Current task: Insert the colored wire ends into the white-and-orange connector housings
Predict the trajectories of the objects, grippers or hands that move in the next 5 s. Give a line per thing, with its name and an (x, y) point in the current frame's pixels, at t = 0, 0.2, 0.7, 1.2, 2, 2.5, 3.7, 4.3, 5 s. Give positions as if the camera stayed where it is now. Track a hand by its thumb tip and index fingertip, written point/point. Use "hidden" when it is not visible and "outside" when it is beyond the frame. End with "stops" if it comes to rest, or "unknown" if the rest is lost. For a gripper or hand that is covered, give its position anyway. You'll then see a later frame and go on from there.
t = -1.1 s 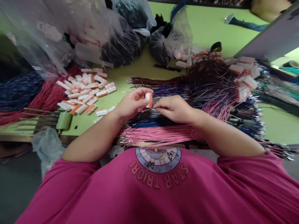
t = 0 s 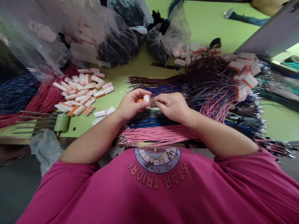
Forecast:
white-and-orange connector housing: (147, 101) (148, 102) (149, 101) (140, 90) (139, 90) (140, 91) (147, 101) (148, 102) (141, 92)
gray wire: hidden hidden hidden hidden hidden (168, 113) (157, 99) (153, 102) hidden
left hand: (152, 105)/(150, 95) (154, 107)/(152, 97) (153, 106)/(151, 96) (144, 93)/(142, 83) (144, 93)/(142, 83) (145, 94)/(143, 84) (152, 103)/(151, 94) (154, 106)/(151, 98) (145, 94)/(143, 85)
right hand: (155, 101)/(153, 104) (155, 102)/(154, 107) (153, 100)/(152, 104) (161, 112)/(161, 114) (162, 111)/(159, 111) (171, 115)/(170, 119) (158, 100)/(157, 103) (153, 104)/(153, 106) (159, 122)/(159, 125)

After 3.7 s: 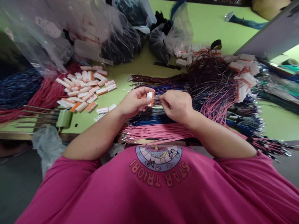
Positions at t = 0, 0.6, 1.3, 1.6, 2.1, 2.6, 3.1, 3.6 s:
white-and-orange connector housing: (150, 98) (151, 100) (144, 90) (145, 91) (149, 96) (149, 96) stops
blue wire: hidden hidden hidden (163, 115) (157, 101) (158, 99) (158, 100) (156, 100)
left hand: (156, 100)/(154, 92) (157, 104)/(154, 96) (148, 91)/(146, 83) (149, 92)/(148, 85) (153, 98)/(152, 89) (153, 98)/(153, 90) (156, 104)/(153, 93) (155, 103)/(153, 92)
right hand: (161, 98)/(159, 101) (155, 102)/(155, 105) (161, 120)/(161, 123) (167, 116)/(165, 120) (156, 102)/(155, 109) (160, 100)/(159, 103) (159, 101)/(157, 106) (158, 101)/(154, 107)

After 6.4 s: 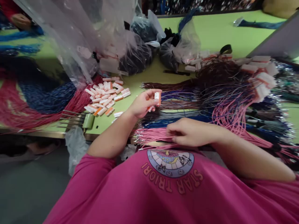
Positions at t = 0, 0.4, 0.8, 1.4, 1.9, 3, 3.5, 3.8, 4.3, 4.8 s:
white-and-orange connector housing: (157, 98) (158, 100) (159, 101) (160, 101) (161, 103) (284, 64) (263, 95) hidden hidden hidden
white-and-orange connector housing: hidden hidden hidden hidden (154, 104) (159, 111) (158, 106) (160, 105) (158, 99) (159, 102)
pink wire: hidden (153, 124) (168, 109) (167, 107) (168, 108) hidden hidden hidden hidden hidden
left hand: (162, 102)/(161, 92) (163, 105)/(163, 94) (164, 104)/(164, 95) (165, 106)/(165, 95) (166, 108)/(163, 98) (161, 118)/(167, 107) (166, 110)/(163, 101) (165, 109)/(162, 102) (164, 99)/(161, 97) (163, 102)/(162, 98)
right hand: (172, 140)/(170, 143) (159, 126)/(157, 128) (171, 109)/(168, 110) (171, 108)/(166, 109) (169, 108)/(171, 114) (281, 67)/(294, 80) (262, 101)/(268, 109) unknown

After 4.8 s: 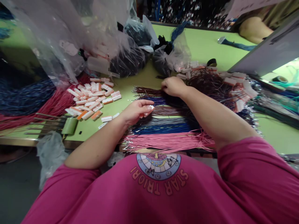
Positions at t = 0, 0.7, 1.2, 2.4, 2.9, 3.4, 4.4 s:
white-and-orange connector housing: (150, 108) (147, 106) (149, 105) (151, 107) (140, 94) (141, 96) (144, 99)
dark brown wire: hidden (157, 91) (155, 98) (154, 103) hidden hidden hidden
violet-blue wire: hidden hidden hidden hidden hidden (165, 98) (158, 110)
left hand: (155, 109)/(154, 104) (152, 106)/(152, 100) (153, 104)/(150, 98) (156, 107)/(153, 103) (143, 94)/(140, 89) (143, 97)/(142, 91) (148, 100)/(145, 93)
right hand: (164, 89)/(161, 89) (160, 94)/(157, 93) (157, 100)/(154, 101) (154, 104)/(153, 104) unknown

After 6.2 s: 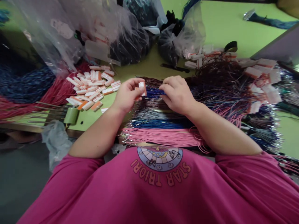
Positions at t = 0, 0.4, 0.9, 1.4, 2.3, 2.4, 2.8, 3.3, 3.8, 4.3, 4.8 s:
white-and-orange connector housing: (142, 88) (141, 86) (146, 92) (149, 96) (151, 98) (151, 98) (149, 95) (144, 90) (144, 91) (145, 92) (149, 97)
brown wire: hidden hidden (146, 119) (159, 95) (157, 97) (156, 97) (154, 95) hidden hidden hidden hidden
gray wire: hidden hidden hidden hidden hidden hidden hidden hidden hidden (155, 103) (158, 96)
left hand: (147, 91)/(146, 84) (144, 88)/(142, 80) (151, 93)/(148, 85) (155, 98)/(153, 89) (155, 102)/(154, 93) (155, 103)/(155, 93) (152, 99)/(152, 90) (146, 92)/(146, 84) (146, 92)/(147, 84) (147, 93)/(147, 85) (155, 98)/(153, 90)
right hand: (159, 95)/(158, 95) (160, 105)/(159, 107) (154, 123)/(147, 123) (161, 97)/(157, 98) (160, 97)/(156, 101) (158, 98)/(155, 102) (157, 97)/(154, 97) (156, 111)/(157, 112) (155, 110)/(154, 111) (160, 105)/(155, 107) (159, 100)/(155, 102)

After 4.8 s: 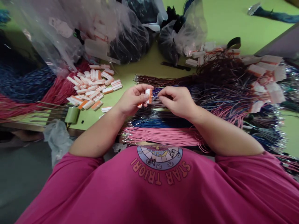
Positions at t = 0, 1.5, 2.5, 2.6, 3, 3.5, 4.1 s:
blue wire: hidden hidden (147, 123) (153, 104) (158, 96) (157, 99) (154, 101)
right hand: (159, 99)/(155, 101) (158, 98)/(156, 100) (150, 122)/(144, 123) (156, 106)/(150, 110) (160, 98)/(157, 99) (159, 101)/(159, 106) (156, 103)/(157, 107)

